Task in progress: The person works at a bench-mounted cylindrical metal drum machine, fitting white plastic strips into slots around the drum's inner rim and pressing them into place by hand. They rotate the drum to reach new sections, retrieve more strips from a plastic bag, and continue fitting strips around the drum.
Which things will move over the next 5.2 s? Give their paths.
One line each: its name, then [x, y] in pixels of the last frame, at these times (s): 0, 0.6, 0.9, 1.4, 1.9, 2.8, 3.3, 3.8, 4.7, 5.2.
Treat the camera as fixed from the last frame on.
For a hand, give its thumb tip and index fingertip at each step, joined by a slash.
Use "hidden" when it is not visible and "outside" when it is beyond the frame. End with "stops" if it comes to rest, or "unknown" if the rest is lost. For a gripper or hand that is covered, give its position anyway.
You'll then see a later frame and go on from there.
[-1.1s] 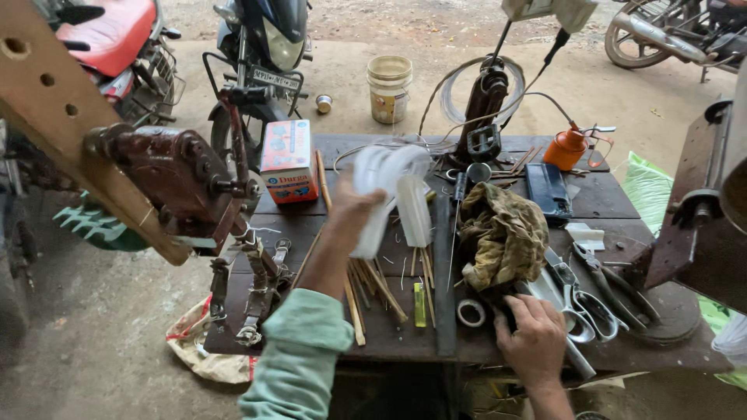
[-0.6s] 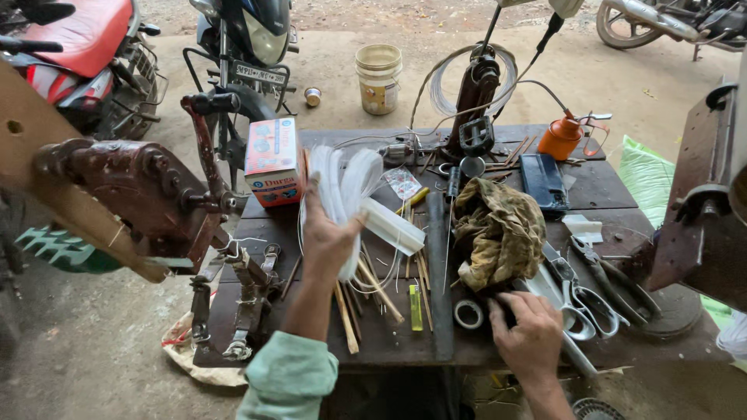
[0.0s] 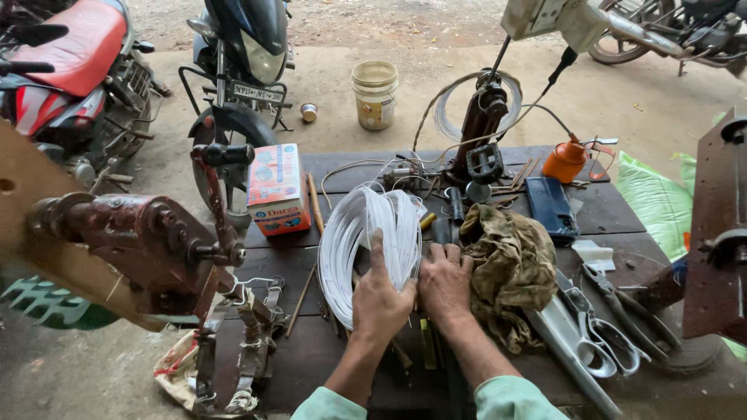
coil of white wire: [369, 251] [374, 267] [396, 223] stops
stack of white plastic strips: [500, 332] [594, 393] outside outside outside outside outside outside outside outside
dark red swivel drum stand: [717, 233] [717, 233] [717, 233] [717, 233] [717, 233] outside outside stops
left hand: [412, 280]/[371, 225] [439, 317]/[414, 261] [437, 319]/[415, 261] outside/[619, 402] outside/[735, 341] [626, 179]/[611, 159] [690, 120]/[660, 151] [695, 124]/[672, 159] [669, 131]/[645, 160] [666, 128]/[648, 158]
right hand: [419, 275]/[425, 267] [553, 405]/[575, 387] outside outside outside outside outside outside outside outside

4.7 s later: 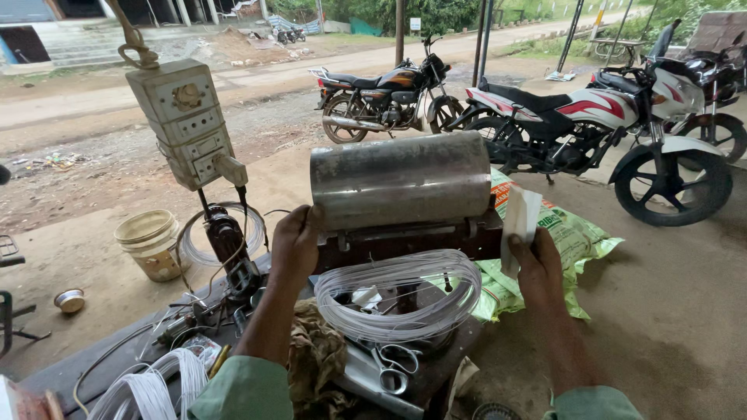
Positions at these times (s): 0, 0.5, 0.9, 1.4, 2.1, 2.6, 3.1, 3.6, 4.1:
stack of white plastic strips: [519, 230] [519, 230] [516, 263] [526, 254] [523, 233] [492, 305] [492, 240] [479, 243] hidden
dark red swivel drum stand: [409, 243] [409, 243] [406, 240] [407, 238] [394, 237] [394, 256] [443, 277] [446, 283] [446, 283]
left hand: [317, 207]/[323, 227] [317, 205]/[327, 224] [311, 175]/[327, 191] [316, 154]/[325, 173] [312, 147]/[325, 168] [347, 205]/[324, 184] [423, 247]/[413, 176] [422, 234]/[430, 166] [419, 234]/[429, 167]
right hand: [515, 239]/[516, 237] [514, 241]/[515, 240] [513, 275]/[520, 265] [520, 266]/[525, 263] [516, 240]/[518, 234] [489, 316]/[502, 312] [509, 274]/[503, 220] [499, 264]/[479, 223] [471, 250]/[470, 240]

